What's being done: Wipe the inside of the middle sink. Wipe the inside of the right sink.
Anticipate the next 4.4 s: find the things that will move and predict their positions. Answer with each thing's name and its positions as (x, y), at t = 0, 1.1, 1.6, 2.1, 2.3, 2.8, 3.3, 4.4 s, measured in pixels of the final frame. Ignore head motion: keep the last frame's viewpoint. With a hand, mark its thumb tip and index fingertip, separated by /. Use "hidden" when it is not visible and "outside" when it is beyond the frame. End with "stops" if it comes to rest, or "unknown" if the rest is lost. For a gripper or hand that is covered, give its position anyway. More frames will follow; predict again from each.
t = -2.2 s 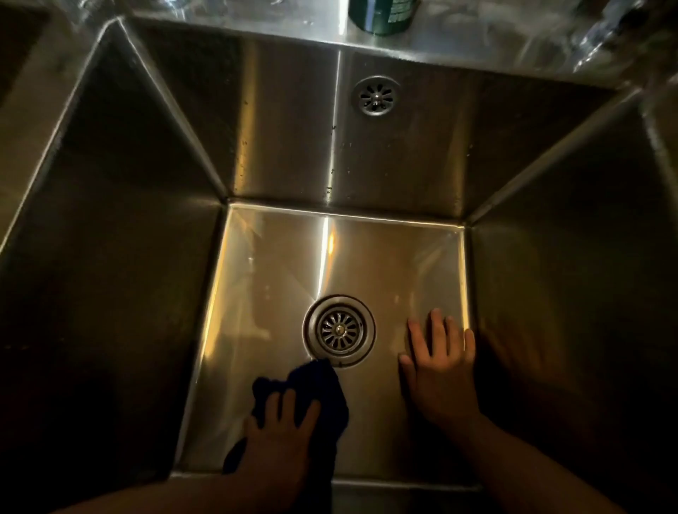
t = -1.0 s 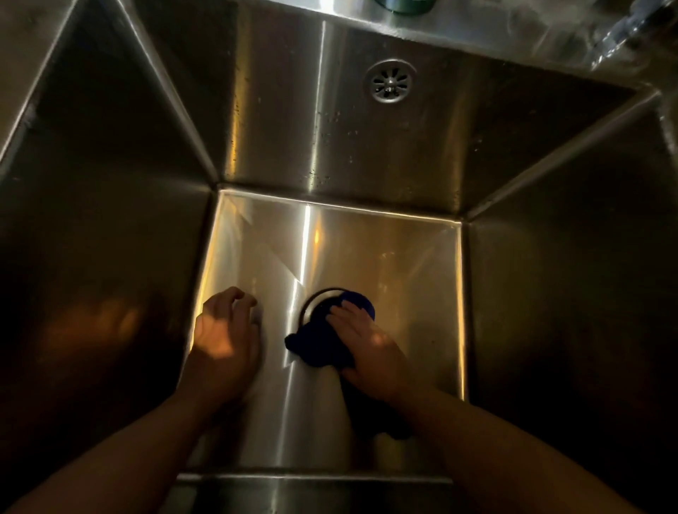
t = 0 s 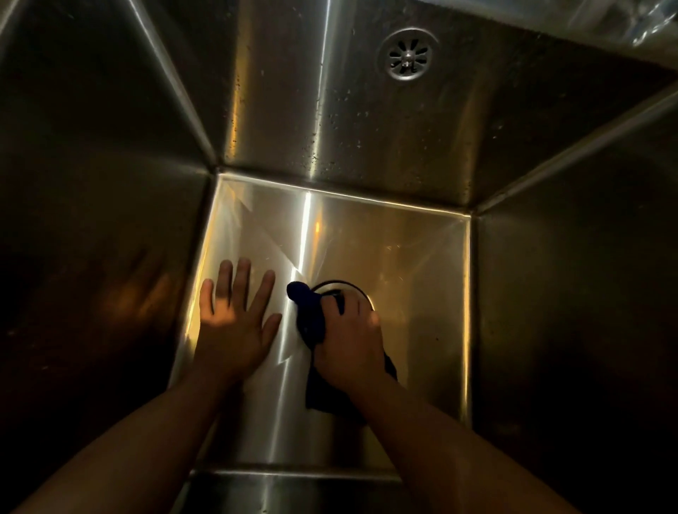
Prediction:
dark blue cloth: (331, 350) hidden hidden outside hidden outside outside outside

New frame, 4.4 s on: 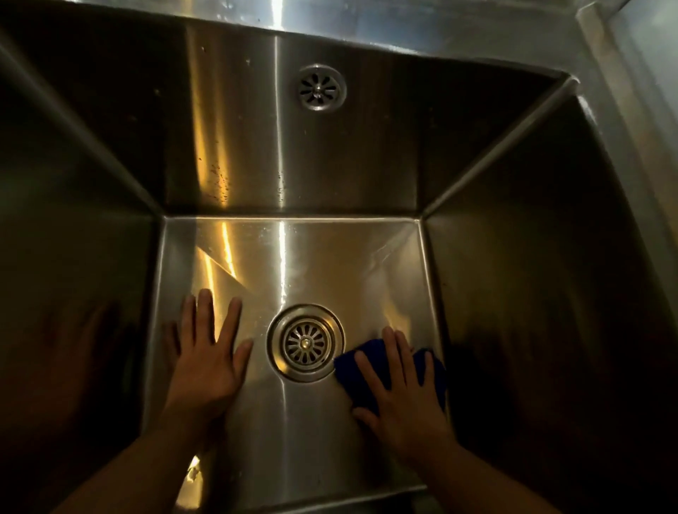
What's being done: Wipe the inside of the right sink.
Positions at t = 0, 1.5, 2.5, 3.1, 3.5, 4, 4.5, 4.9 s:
dark blue cloth: (387, 376) (383, 355) (354, 459) (220, 497) (221, 487) (226, 380) (218, 327) (228, 457)
left hand: (247, 338)/(234, 299) (245, 335)/(233, 304) (241, 339)/(231, 302) (214, 407)/(186, 409) (270, 465)/(219, 414) (278, 356)/(245, 338) (248, 321)/(203, 295) (260, 492)/(225, 432)
right hand: (356, 405)/(365, 345) (368, 365)/(381, 339) (350, 484)/(334, 464) (284, 466)/(262, 427) (357, 372)/(356, 338) (356, 352)/(367, 324) (360, 356)/(371, 327) (362, 363)/(372, 333)

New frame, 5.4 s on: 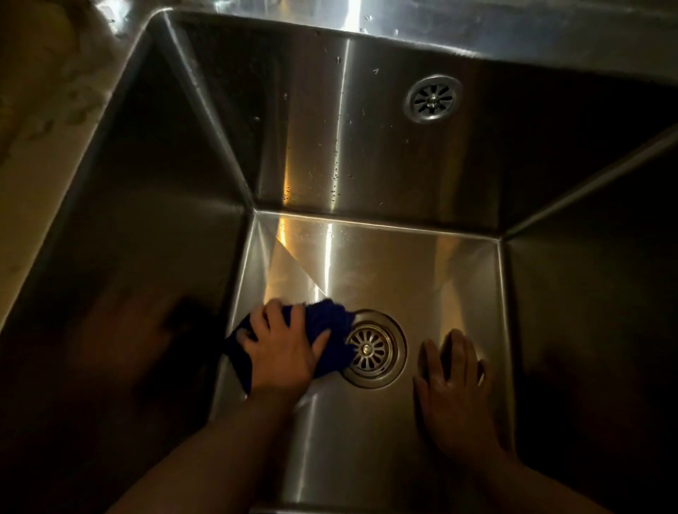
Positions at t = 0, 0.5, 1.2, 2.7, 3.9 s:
dark blue cloth: (291, 344) (305, 237) (314, 236) (457, 279) (445, 264)
left hand: (322, 330)/(292, 317) (329, 225)/(297, 214) (335, 250)/(291, 216) (454, 291)/(452, 250) (311, 285)/(296, 248)
right hand: (422, 369)/(433, 346) (423, 367)/(432, 343) (424, 375)/(435, 344) (463, 329)/(493, 311) (418, 257)/(445, 239)

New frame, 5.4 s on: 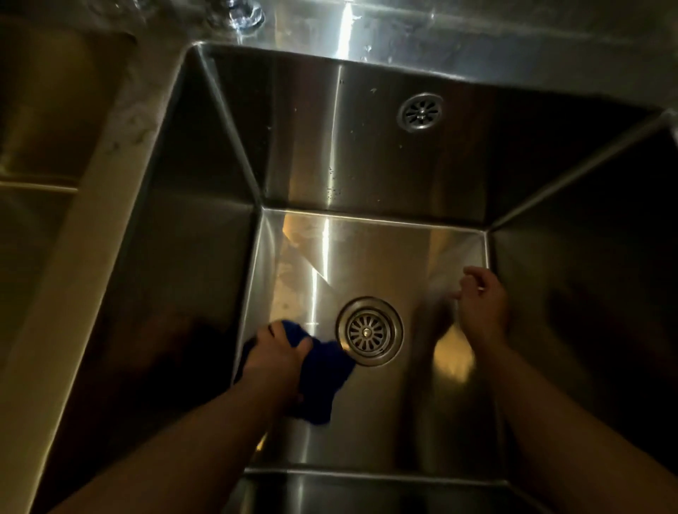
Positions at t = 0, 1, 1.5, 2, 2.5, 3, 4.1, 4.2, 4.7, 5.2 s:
dark blue cloth: (305, 371) (350, 435) (442, 403) (456, 310) (389, 239) (274, 264) (300, 483) (342, 470) (407, 370) (364, 354)
left hand: (301, 387)/(304, 332) (279, 344)/(276, 329) (309, 363)/(294, 320) (311, 366)/(296, 322) (308, 364)/(294, 323) (274, 314)/(252, 279) (323, 463)/(322, 462) (352, 435)/(366, 429) (355, 336)/(331, 301) (295, 349)/(290, 322)
right hand: (464, 278)/(458, 269) (370, 481)/(346, 435) (452, 459)/(456, 398) (450, 334)/(470, 302) (370, 244)/(399, 230) (254, 240)/(263, 215) (365, 345)/(371, 348) (364, 352)/(366, 378) (386, 345)/(409, 306) (353, 341)/(361, 328)

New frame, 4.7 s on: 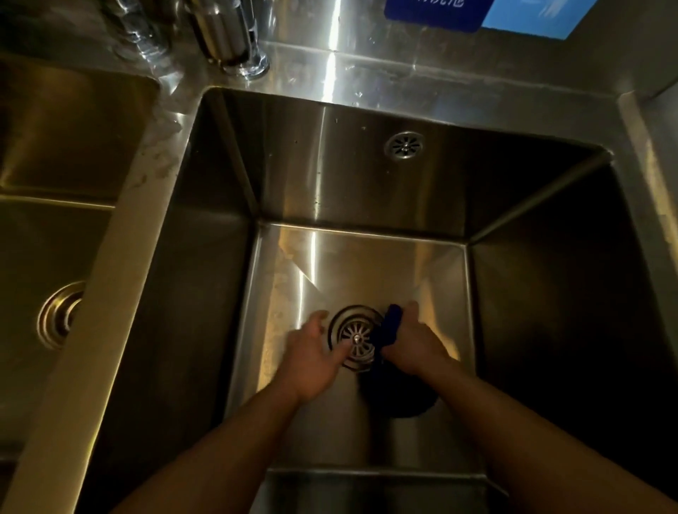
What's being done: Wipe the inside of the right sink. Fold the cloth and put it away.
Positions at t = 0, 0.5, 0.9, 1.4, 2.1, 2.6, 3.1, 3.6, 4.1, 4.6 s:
dark blue cloth: (396, 373) (357, 360) (354, 354) (358, 388) (289, 497) outside hidden hidden hidden hidden
left hand: (350, 342)/(327, 310) (294, 356)/(288, 330) (308, 342)/(309, 324) (304, 365)/(303, 348) outside/(35, 461) unknown
right hand: (378, 351)/(398, 315) (347, 347)/(354, 335) (364, 329)/(366, 332) (348, 352)/(362, 338) (301, 441)/(290, 403) unknown

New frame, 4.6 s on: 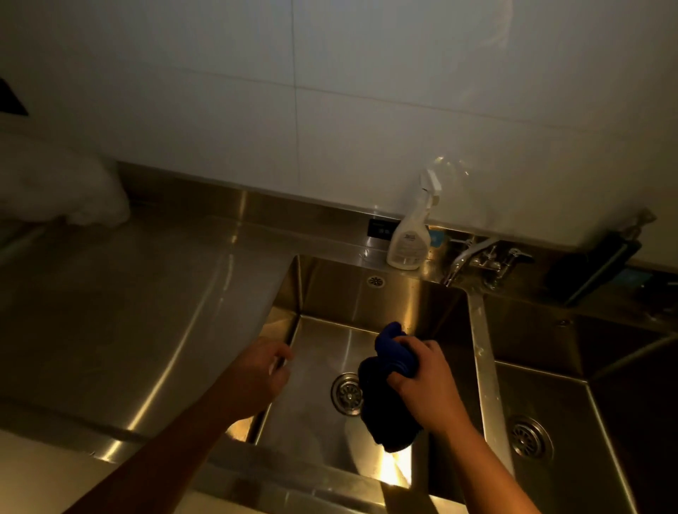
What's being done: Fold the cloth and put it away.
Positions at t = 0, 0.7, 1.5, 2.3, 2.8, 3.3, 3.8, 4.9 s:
dark blue cloth: (389, 390) (162, 323) (167, 354) (124, 260) (143, 236) (110, 239) (118, 253) (183, 326)
left hand: (294, 365)/(296, 362) (144, 270)/(152, 272) (131, 287)/(139, 284) (118, 206)/(128, 214) (121, 264)/(131, 262) (61, 204)/(67, 203) (38, 271)/(58, 268) (141, 303)/(146, 297)
right hand: (387, 374)/(386, 339) (154, 309)/(183, 284) (180, 302)/(188, 299) (156, 220)/(169, 214) (131, 166)/(140, 159) (207, 196)/(209, 201) (195, 285)/(200, 283) (250, 321)/(273, 321)

